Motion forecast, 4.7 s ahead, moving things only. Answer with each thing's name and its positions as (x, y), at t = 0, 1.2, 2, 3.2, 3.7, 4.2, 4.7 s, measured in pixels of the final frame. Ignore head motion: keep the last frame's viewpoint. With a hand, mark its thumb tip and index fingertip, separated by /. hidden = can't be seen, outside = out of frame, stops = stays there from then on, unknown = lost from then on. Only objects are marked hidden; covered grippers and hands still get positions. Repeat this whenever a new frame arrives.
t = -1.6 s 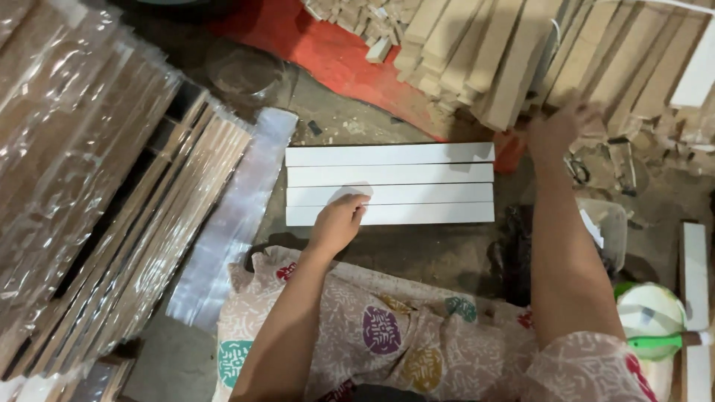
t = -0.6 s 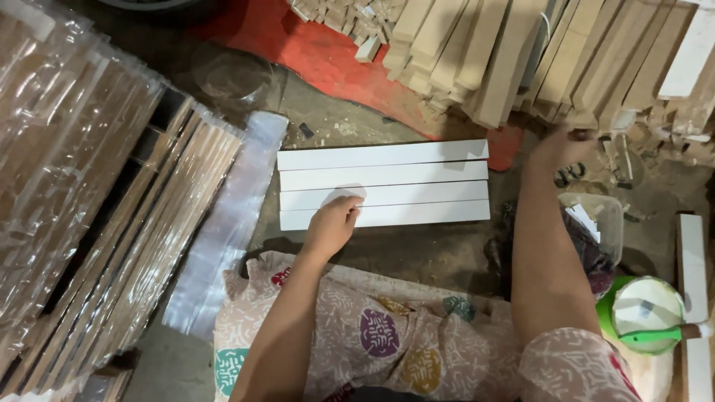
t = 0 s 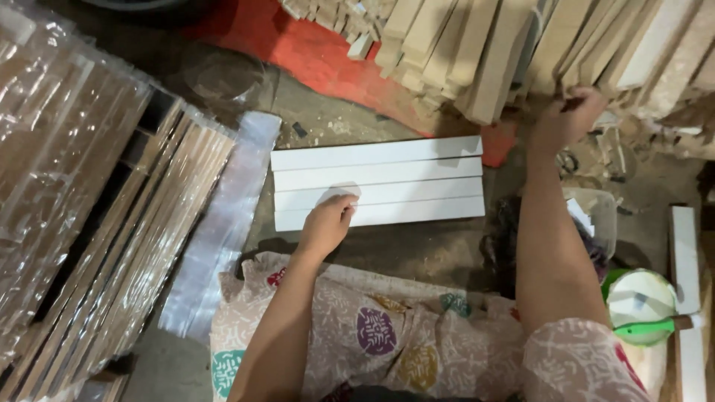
wooden strip with one white face: (656, 36) hidden (657, 9) (630, 40) (676, 181) (534, 248) (548, 208)
dark patterned rag: (505, 246) (505, 246) (505, 246) (505, 246) (505, 246) (505, 246) (547, 279)
left hand: (352, 210)/(356, 200) (351, 210)/(356, 202) (350, 211)/(355, 201) (351, 213)/(356, 202) (374, 231)/(379, 219) (528, 291)/(517, 273) (480, 264)/(489, 250)
right hand: (575, 108)/(571, 102) (536, 123)/(541, 110) (638, 87)/(659, 41) (612, 111)/(614, 113) (634, 323)/(601, 272) (546, 338)/(543, 305) (563, 258)/(566, 252)

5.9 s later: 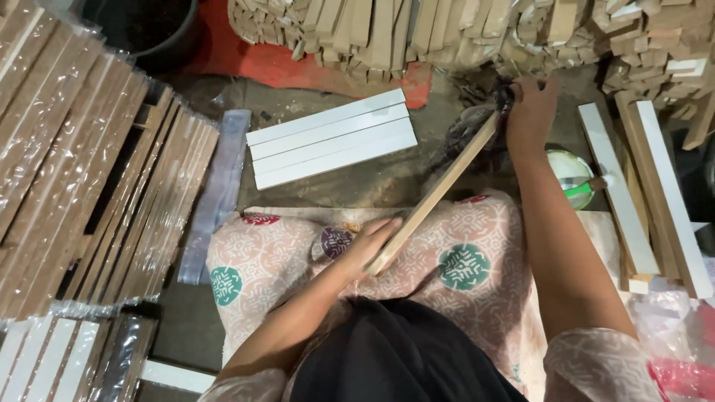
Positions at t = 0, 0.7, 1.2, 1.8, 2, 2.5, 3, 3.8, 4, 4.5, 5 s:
wooden strip with one white face: (436, 192) (497, 176) (533, 110) (454, 91) (416, 94) (372, 123) (455, 144) (449, 138) (491, 110) (486, 72) (436, 52)
dark patterned rag: (478, 128) (530, 139) (483, 152) (449, 139) (431, 153) (493, 164) (453, 164) (496, 128) (491, 147) (497, 148) (489, 163)
left hand: (399, 221)/(406, 232) (426, 224)/(432, 208) (457, 184)/(459, 168) (465, 98)/(495, 53) (405, 72)/(396, 77) (340, 149)/(337, 143) (446, 139)/(454, 155) (416, 153)/(424, 169) (458, 124)/(465, 124) (477, 62)/(485, 54) (442, 76)/(422, 41)
right hand: (518, 81)/(519, 85) (591, 96)/(561, 96) (506, 121)/(504, 144) (436, 130)/(464, 142) (417, 150)/(435, 140) (514, 137)/(521, 151) (447, 172)/(443, 156) (535, 92)/(536, 94) (517, 101)/(509, 102) (480, 141)/(496, 165) (529, 145)/(531, 162)

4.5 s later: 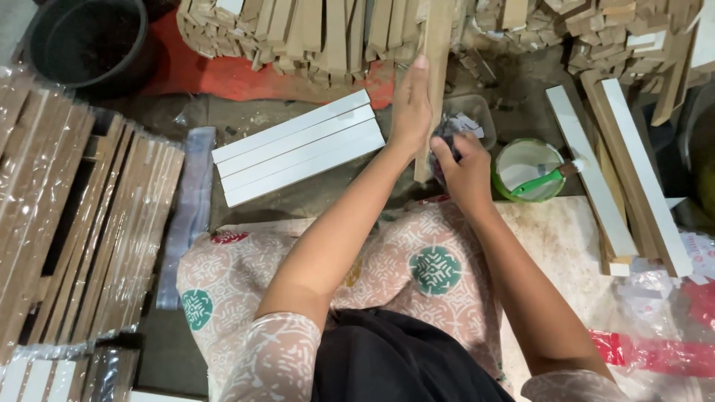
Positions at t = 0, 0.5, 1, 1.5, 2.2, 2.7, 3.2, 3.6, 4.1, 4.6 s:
wooden strip with one white face: (433, 69) (384, 53) (347, 155) (326, 189) (320, 183) (325, 182) (319, 181) (305, 183) stops
dark patterned rag: (449, 147) (454, 159) (425, 175) stops
left hand: (419, 62)/(431, 51) (388, 79)/(364, 44) (314, 183)/(302, 156) (305, 204)/(299, 181) (224, 209)/(227, 210) (230, 211)/(233, 213) (232, 197)/(220, 183) (289, 193)/(286, 173) (289, 191)/(292, 179) (285, 186)/(291, 173)
right hand: (436, 141)/(454, 163) (491, 138)/(496, 154) (442, 138)/(462, 105) (372, 182)/(375, 162) (372, 167)/(388, 150) (392, 149)/(394, 149) (423, 113)/(427, 106) (450, 167)/(448, 161) (463, 141)/(468, 129) (473, 121)/(480, 123)

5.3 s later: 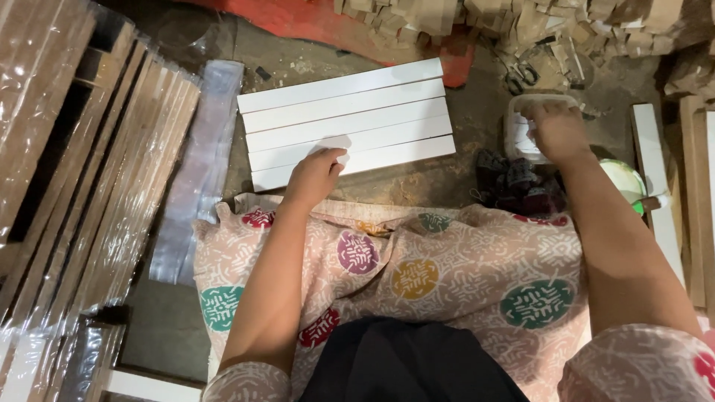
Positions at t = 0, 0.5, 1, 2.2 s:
small white edging piece: (545, 120) (539, 124) (538, 146) (424, 235)
left hand: (338, 166)/(344, 152) (337, 166)/(345, 152) (338, 167)/(345, 154) (428, 221)/(449, 212)
right hand: (532, 132)/(528, 112) (540, 125)/(546, 128) (550, 150)/(546, 129) (433, 291)/(448, 234)

